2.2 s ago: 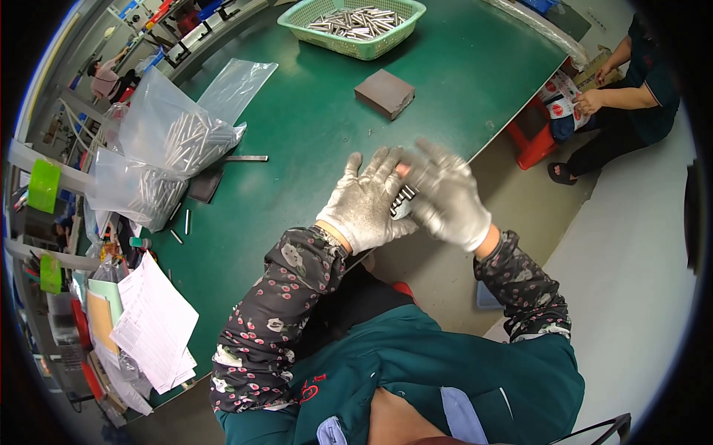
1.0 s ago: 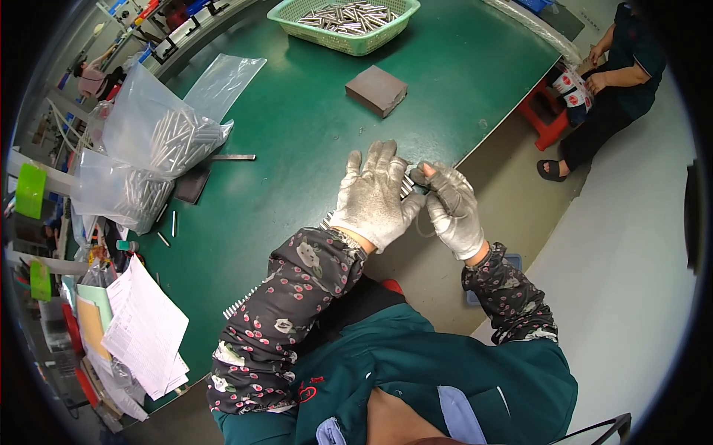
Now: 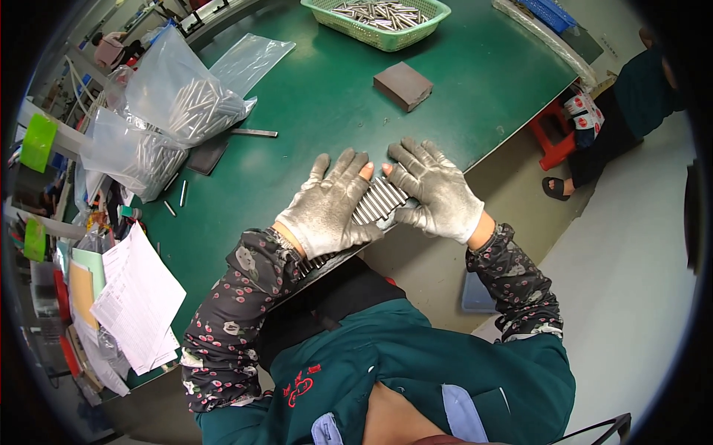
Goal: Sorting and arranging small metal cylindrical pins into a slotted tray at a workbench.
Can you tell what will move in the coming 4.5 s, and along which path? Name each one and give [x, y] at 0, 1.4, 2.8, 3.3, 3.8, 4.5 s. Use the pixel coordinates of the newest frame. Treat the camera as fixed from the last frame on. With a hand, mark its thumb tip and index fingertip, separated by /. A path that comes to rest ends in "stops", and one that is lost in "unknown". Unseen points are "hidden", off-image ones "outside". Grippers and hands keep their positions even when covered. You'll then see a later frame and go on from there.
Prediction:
row of metal pins: [348, 228] [307, 256] [338, 236] [336, 235] [337, 234] [332, 239]
left hand: [379, 235]/[364, 164] [255, 306]/[222, 260] [222, 305]/[203, 263] [220, 305]/[206, 263] unknown
right hand: [391, 221]/[388, 164] [376, 212]/[367, 149] [433, 170]/[436, 163] [424, 175]/[438, 161] [428, 169]/[437, 160] [408, 179]/[422, 135]

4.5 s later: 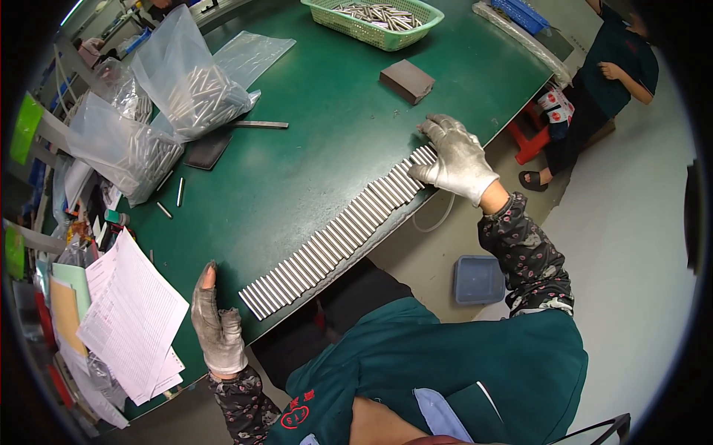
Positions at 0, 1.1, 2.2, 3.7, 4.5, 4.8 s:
right hand: [417, 169]/[426, 128] [402, 182]/[407, 132] [385, 197]/[379, 148] [369, 234]/[344, 209] [367, 264]/[345, 237] [364, 273]/[339, 242]

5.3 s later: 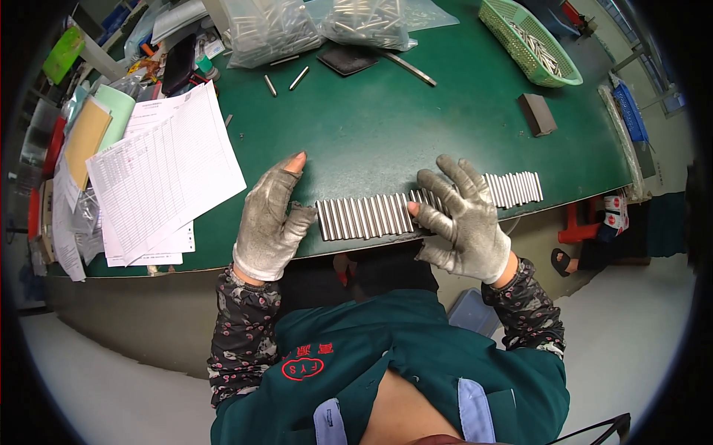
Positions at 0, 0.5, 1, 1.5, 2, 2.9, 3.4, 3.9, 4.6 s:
row of metal pins: [423, 207] [415, 208] [409, 206] [402, 206] [389, 209] [422, 210] [460, 199] [421, 212] [421, 212]
left hand: [322, 214]/[301, 158] [323, 212]/[301, 156] [327, 217]/[301, 155] [329, 216]/[303, 153] [329, 216]/[305, 156] [319, 208]/[328, 176] [317, 210]/[326, 179] [318, 211]/[326, 179] [310, 215]/[313, 188]
right hand: [417, 255]/[412, 209] [399, 262]/[395, 214] [390, 264]/[380, 211] [387, 260]/[378, 213] [372, 268]/[359, 219] [401, 240]/[400, 195] [383, 236]/[380, 189] [382, 190]/[382, 183] [435, 164]/[436, 153]

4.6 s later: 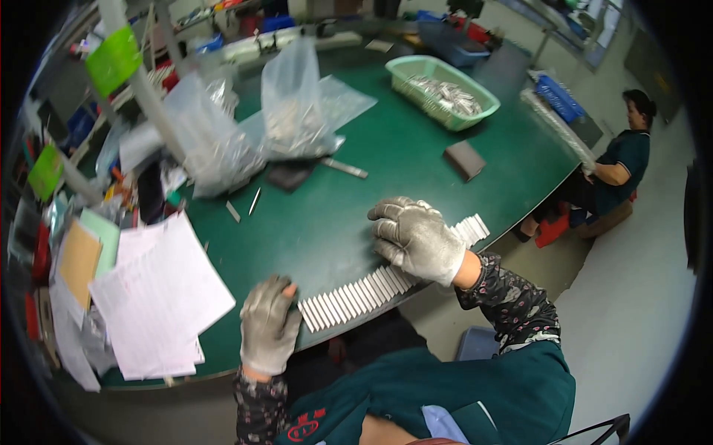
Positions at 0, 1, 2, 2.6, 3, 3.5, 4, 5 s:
handful of metal pins: hidden hidden [407, 136] [339, 244] [314, 272] [350, 265] [350, 279] [333, 264]
left hand: [295, 313]/[291, 290] [274, 318]/[275, 292] [314, 269]/[301, 235] [323, 254]/[320, 237] [291, 271]/[295, 269] [297, 305]/[282, 290] [298, 306]/[286, 287] [322, 272]/[311, 267]
right hand: [383, 244]/[382, 235] [444, 112]/[447, 112] [408, 144]/[402, 144] [339, 260]/[336, 255] [315, 285]/[317, 269] [343, 280]/[339, 269] [346, 298]/[342, 287] [317, 275]/[302, 244]

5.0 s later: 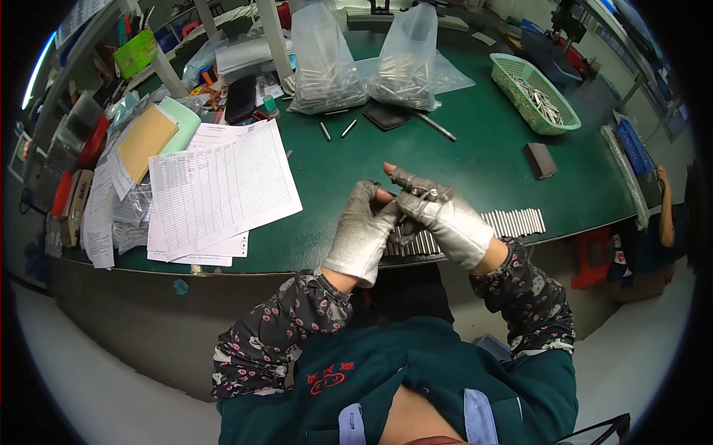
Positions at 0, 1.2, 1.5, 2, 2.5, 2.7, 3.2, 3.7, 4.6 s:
handful of metal pins: [410, 197] [410, 213] [406, 213] [388, 214] [368, 216] [336, 220] [336, 253] hidden hidden
left hand: [397, 203]/[387, 196] [354, 272]/[339, 233] [354, 261]/[340, 224] [389, 235]/[382, 204] [360, 238]/[358, 211] [345, 235]/[336, 234] [347, 279]/[335, 220] [349, 271]/[347, 228] [358, 267]/[351, 221]
right hand: [398, 196]/[387, 172] [407, 187]/[386, 199] [409, 183]/[381, 200] [376, 208]/[360, 193] [347, 217]/[332, 211] [377, 216]/[376, 176] [456, 227]/[454, 199] [416, 268]/[418, 216] [427, 229]/[434, 204]

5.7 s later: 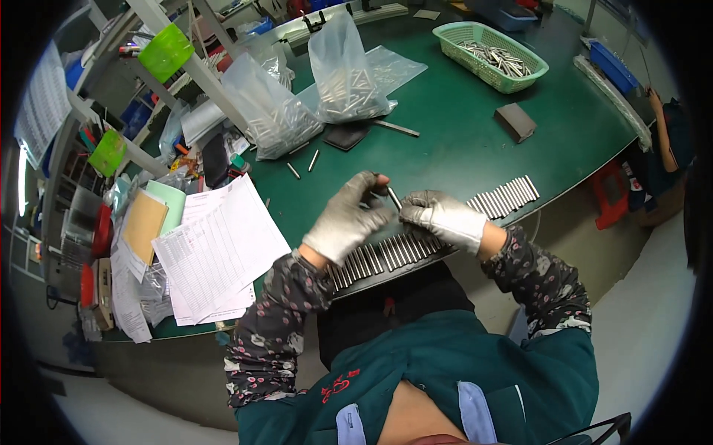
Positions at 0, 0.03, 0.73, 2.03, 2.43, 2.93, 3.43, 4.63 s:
brown sanding block: [515, 121] [515, 121] [502, 122] [408, 186] [427, 163] [427, 162] [444, 164] [411, 177]
left hand: [393, 213]/[386, 189] [391, 205]/[387, 186] [387, 182]/[388, 182] [389, 184]/[390, 183] [391, 186]/[393, 186] [389, 186]/[391, 185] [390, 184]/[391, 185] [389, 191]/[392, 190]
right hand: [400, 216]/[399, 223] [401, 210]/[400, 217] [488, 125]/[504, 96] [415, 208]/[402, 182] [429, 185]/[420, 159] [434, 182]/[424, 157] [450, 183]/[440, 160] [413, 199]/[401, 169]

